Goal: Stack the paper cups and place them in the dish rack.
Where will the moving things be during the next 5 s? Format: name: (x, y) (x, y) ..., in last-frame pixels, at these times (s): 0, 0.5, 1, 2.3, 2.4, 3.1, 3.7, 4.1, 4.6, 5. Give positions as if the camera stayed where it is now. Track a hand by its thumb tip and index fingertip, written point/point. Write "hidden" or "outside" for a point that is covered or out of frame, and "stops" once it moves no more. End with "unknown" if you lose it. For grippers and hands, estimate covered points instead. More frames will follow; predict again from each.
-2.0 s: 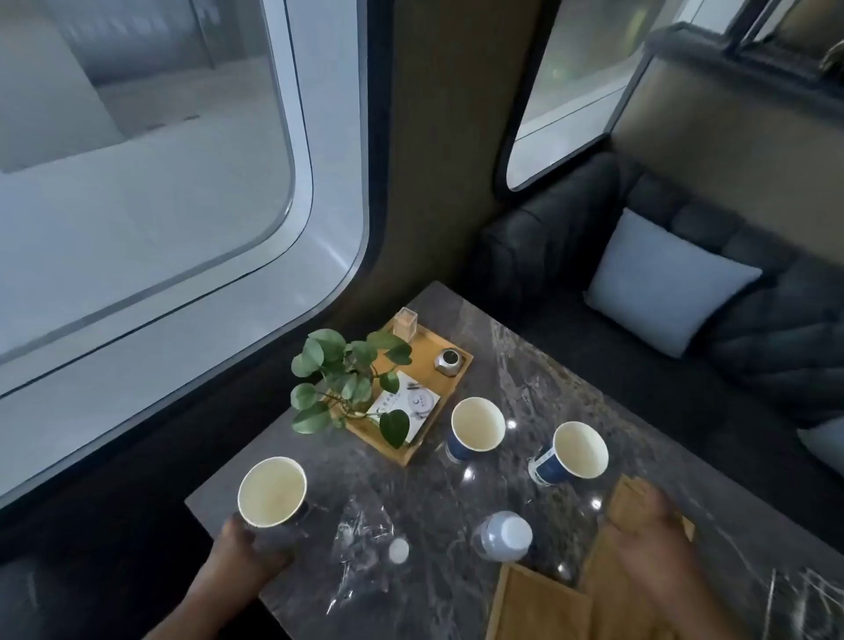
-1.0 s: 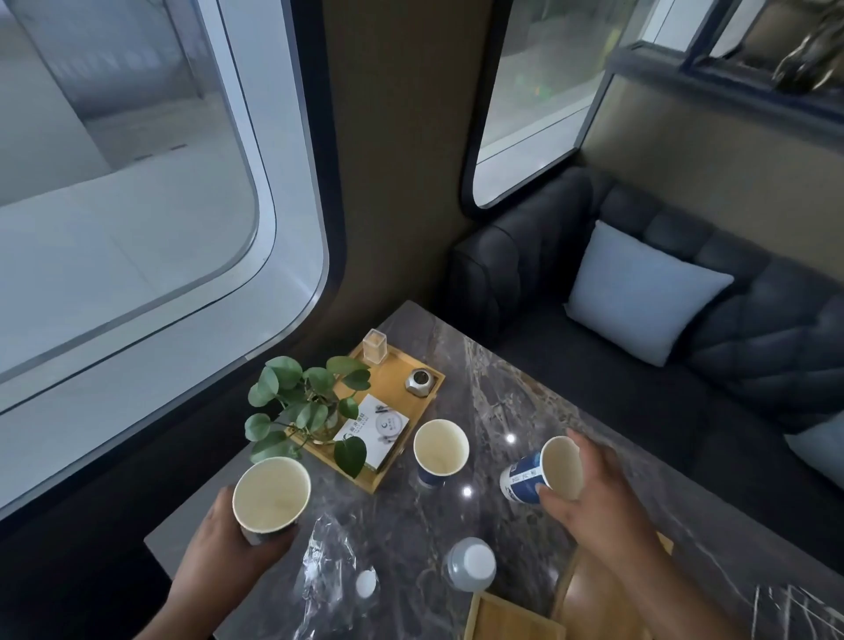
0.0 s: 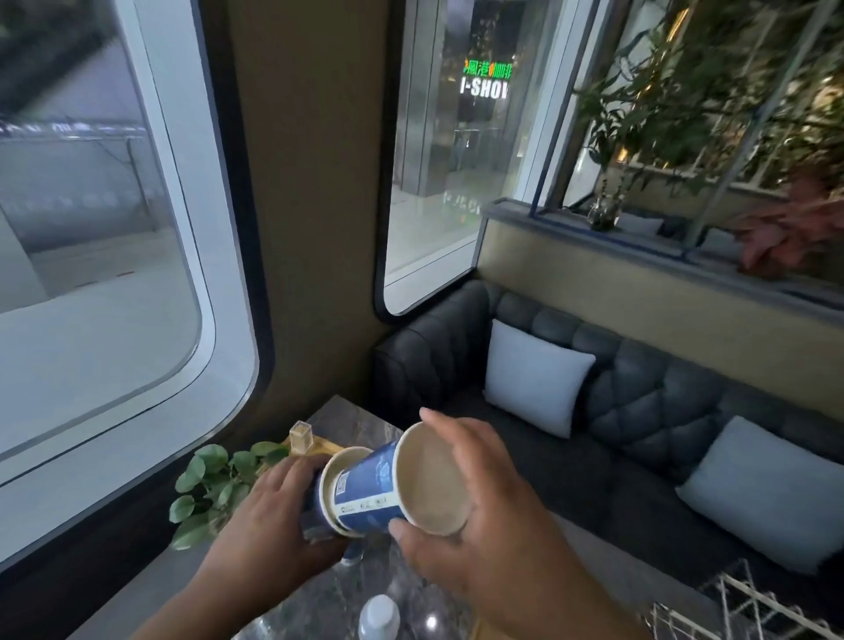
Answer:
blue paper cup: (320, 501) (323, 495) (257, 487) (298, 463) (319, 461) (394, 455) (430, 521) (548, 564) (768, 634) outside
blue paper cup: (400, 484) (359, 480) (287, 467) (326, 443) (348, 443) (407, 450) (440, 511) (561, 558) (797, 633) outside
blue paper cup: (351, 552) (351, 552) (351, 552) (412, 373) (438, 368) (446, 448) (473, 515) (594, 566) outside outside
left hand: (355, 549)/(337, 466) (349, 530)/(345, 448) (284, 504)/(267, 440) (321, 481)/(306, 420) (337, 480)/(323, 419) (421, 494)/(406, 415) (451, 558)/(460, 477) (576, 611)/(587, 526) outside/(812, 599) outside
right hand: (394, 538)/(421, 412) (320, 529)/(353, 418) (352, 496)/(380, 449) (412, 385)/(451, 332) (434, 379)/(479, 322) (415, 497)/(441, 397) (437, 556)/(486, 464) (566, 606)/(630, 524) outside outside

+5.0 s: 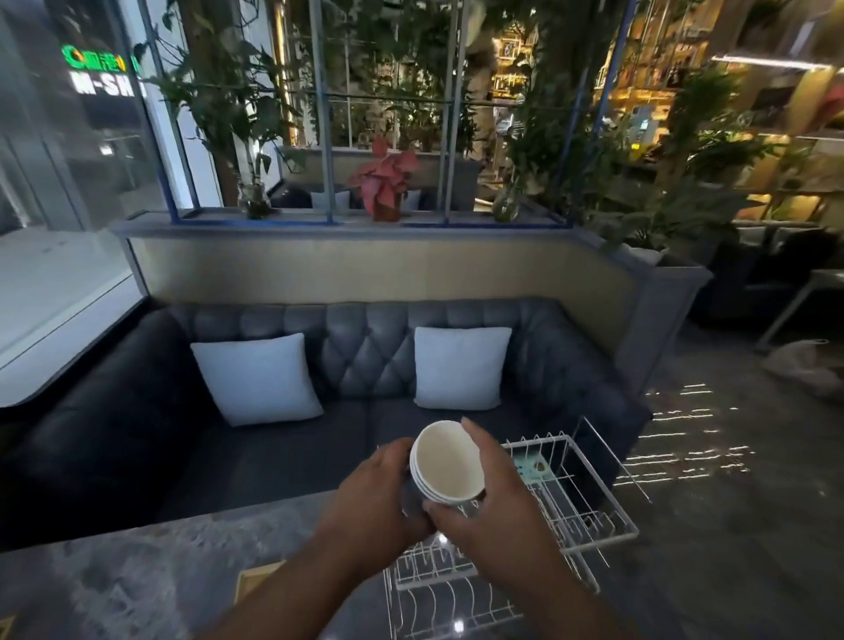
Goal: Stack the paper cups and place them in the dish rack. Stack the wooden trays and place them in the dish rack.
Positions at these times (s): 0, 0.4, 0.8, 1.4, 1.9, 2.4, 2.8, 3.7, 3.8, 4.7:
blue paper cup: (415, 492) (440, 506) (451, 502) stops
blue paper cup: (421, 480) (441, 494) (452, 485) (454, 481) (455, 474) stops
left hand: (439, 517)/(431, 447) (448, 519)/(431, 464) (439, 586)/(426, 539) (440, 569)/(421, 554) (439, 614)/(431, 573) (453, 631)/(444, 586) outside/(413, 621) outside outside outside
right hand: (425, 511)/(461, 419) (441, 507)/(471, 426) (444, 492)/(473, 424) (445, 490)/(474, 421) (479, 509)/(497, 445) (510, 568)/(500, 549) (532, 638)/(524, 620) outside outside outside

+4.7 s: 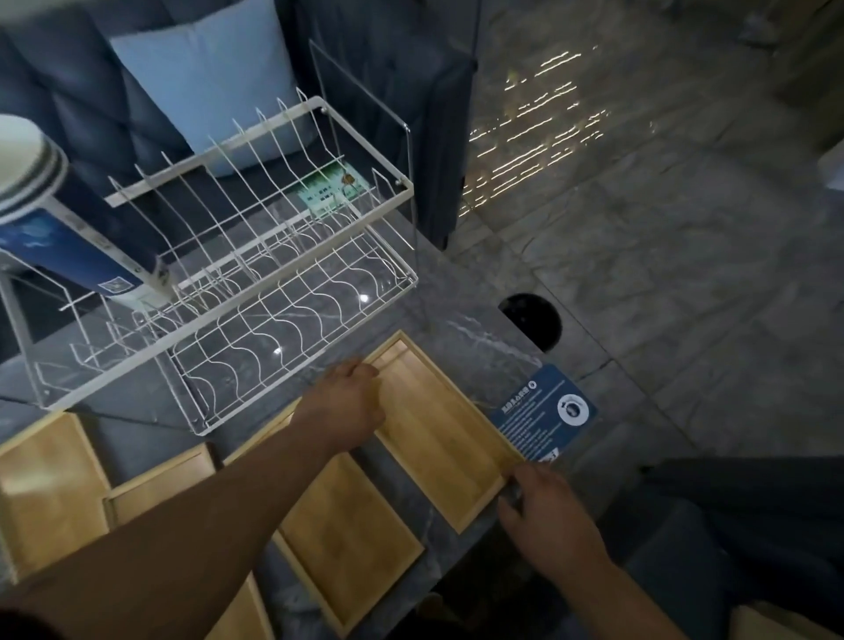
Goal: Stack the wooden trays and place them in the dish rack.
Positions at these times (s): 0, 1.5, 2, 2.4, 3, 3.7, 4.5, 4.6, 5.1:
rectangular wooden tray: (439, 429) (335, 494) (330, 518) (332, 515) (322, 537) (171, 612) outside outside outside
rectangular wooden tray: (336, 528) (336, 528) (336, 528) (275, 581) (242, 579) outside outside outside outside
left hand: (377, 407)/(371, 372) (260, 405)/(255, 409) (268, 431)/(273, 414) (272, 432)/(272, 416) (264, 443)/(251, 448) (37, 607)/(72, 600) outside outside outside/(9, 605)
right hand: (498, 499)/(501, 477) (421, 531)/(419, 549) (394, 573)/(395, 585) (398, 568)/(392, 587) (417, 558)/(420, 569) (258, 559)/(260, 537) outside outside outside

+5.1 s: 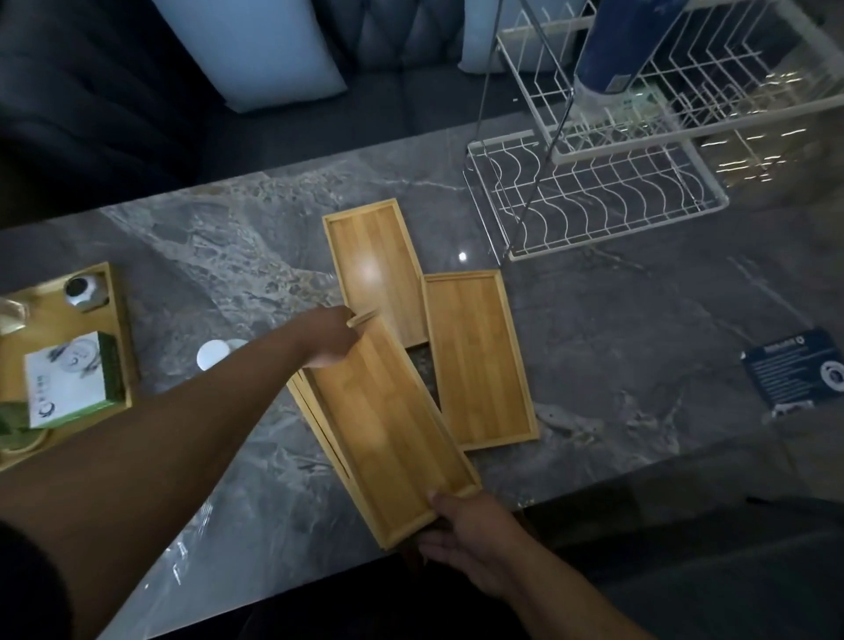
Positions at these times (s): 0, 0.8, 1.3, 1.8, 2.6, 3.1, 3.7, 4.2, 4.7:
rectangular wooden tray: (386, 425) (386, 433) (393, 429) (475, 357) (492, 356) (497, 361) (474, 356) (395, 271) (387, 262)
rectangular wooden tray: (335, 449) (338, 451) (342, 450) (426, 371) (447, 356) (453, 353) (415, 352) (344, 277) (337, 263)
rectangular wooden tray: (330, 458) (333, 461) (336, 461) (423, 380) (445, 363) (450, 360) (412, 353) (340, 275) (333, 262)
rectangular wooden tray: (479, 359) (479, 359) (479, 359) (479, 359) (479, 359) (429, 385) (397, 377) (335, 302) (333, 291)
rectangular wooden tray: (377, 273) (377, 273) (377, 273) (377, 273) (377, 273) (377, 273) (377, 273) (377, 273) (325, 256)
left hand: (356, 324)/(347, 323) (368, 335)/(362, 330) (380, 319)/(375, 309) (456, 249)/(450, 246) (498, 262)/(482, 264) (505, 269)/(484, 263) (462, 271)/(441, 252) (397, 203)/(382, 197) (396, 197)/(380, 194)
right hand: (426, 494)/(426, 492) (431, 506)/(427, 503) (437, 503)/(431, 499) (510, 433)/(506, 437) (493, 421)/(494, 438) unknown

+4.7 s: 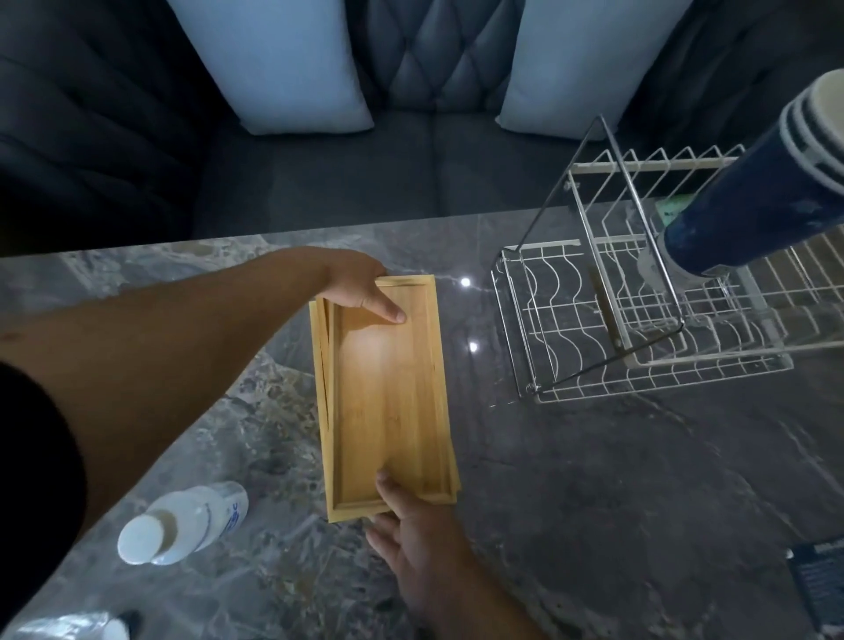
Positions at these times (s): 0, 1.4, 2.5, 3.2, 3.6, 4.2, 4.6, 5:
rectangular wooden tray: (389, 393) (466, 494) (435, 564) (448, 563) (456, 563) (435, 548) (426, 558) (439, 559)
rectangular wooden tray: (327, 402) (406, 530) (445, 636) (456, 637) outside outside outside (451, 637)
rectangular wooden tray: (322, 406) (404, 539) outside outside outside outside outside outside
rectangular wooden tray: (319, 409) (404, 551) outside outside outside outside outside (418, 481)
rectangular wooden tray: (316, 363) (411, 579) outside outside outside outside outside (421, 510)
left hand: (412, 317)/(393, 294) (413, 429)/(378, 422) (363, 572)/(364, 581) (371, 556)/(371, 565) (382, 566)/(384, 556) (346, 555)/(368, 554) (342, 574)/(361, 562) (356, 585)/(338, 513)
right hand: (371, 472)/(390, 492) (516, 564)/(522, 546) (524, 542)/(528, 534) (543, 529)/(543, 531) (546, 531)/(544, 553) (512, 522)/(505, 541) (509, 547)/(494, 542) (532, 566)/(507, 503)

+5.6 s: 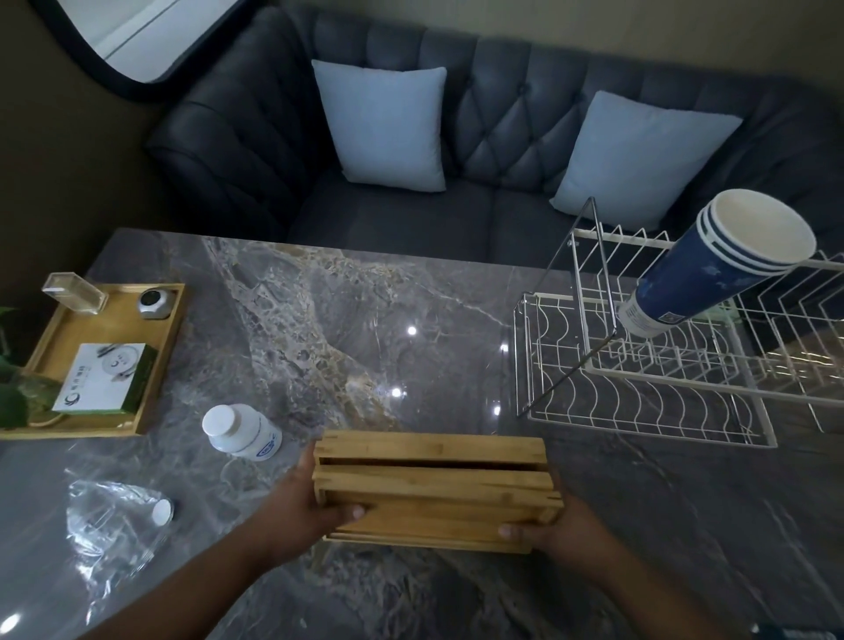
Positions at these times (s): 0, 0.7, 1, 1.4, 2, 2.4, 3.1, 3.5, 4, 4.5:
rectangular wooden tray: (435, 512) (437, 552) (439, 555) (437, 553) (440, 548) (439, 547) (441, 545) (445, 550) (444, 551) (440, 535)
rectangular wooden tray: (435, 490) (437, 532) (439, 536) (436, 535) (440, 528) (439, 527) (441, 527) (445, 531) (445, 531) (441, 515)
rectangular wooden tray: (433, 476) (437, 520) (439, 518) (438, 518) (441, 512) (440, 511) (443, 509) (446, 513) (446, 513) (442, 497)
rectangular wooden tray: (431, 455) (438, 504) (440, 501) (439, 500) (444, 494) (442, 493) (445, 491) (448, 496) (447, 496) (444, 482)
rectangular wooden tray: (433, 442) (441, 486) (441, 485) (440, 485) (446, 478) (444, 478) (446, 476) (449, 480) (449, 479) (447, 466)
left hand: (360, 519)/(343, 449) (360, 549)/(349, 460) (358, 572)/(343, 450) (357, 557)/(343, 453) (362, 530)/(356, 469) (362, 566)/(343, 442) (363, 573)/(347, 443) (371, 512)/(358, 458) (356, 566)/(356, 452) (358, 534)/(354, 450)
right hand: (504, 547)/(518, 475) (506, 570)/(532, 475) (508, 578)/(532, 481) (506, 570)/(524, 492) (506, 555)/(520, 487) (508, 577)/(534, 469) (513, 565)/(529, 482) (514, 571)/(536, 479) (520, 563)/(535, 483) (514, 559)/(532, 476)

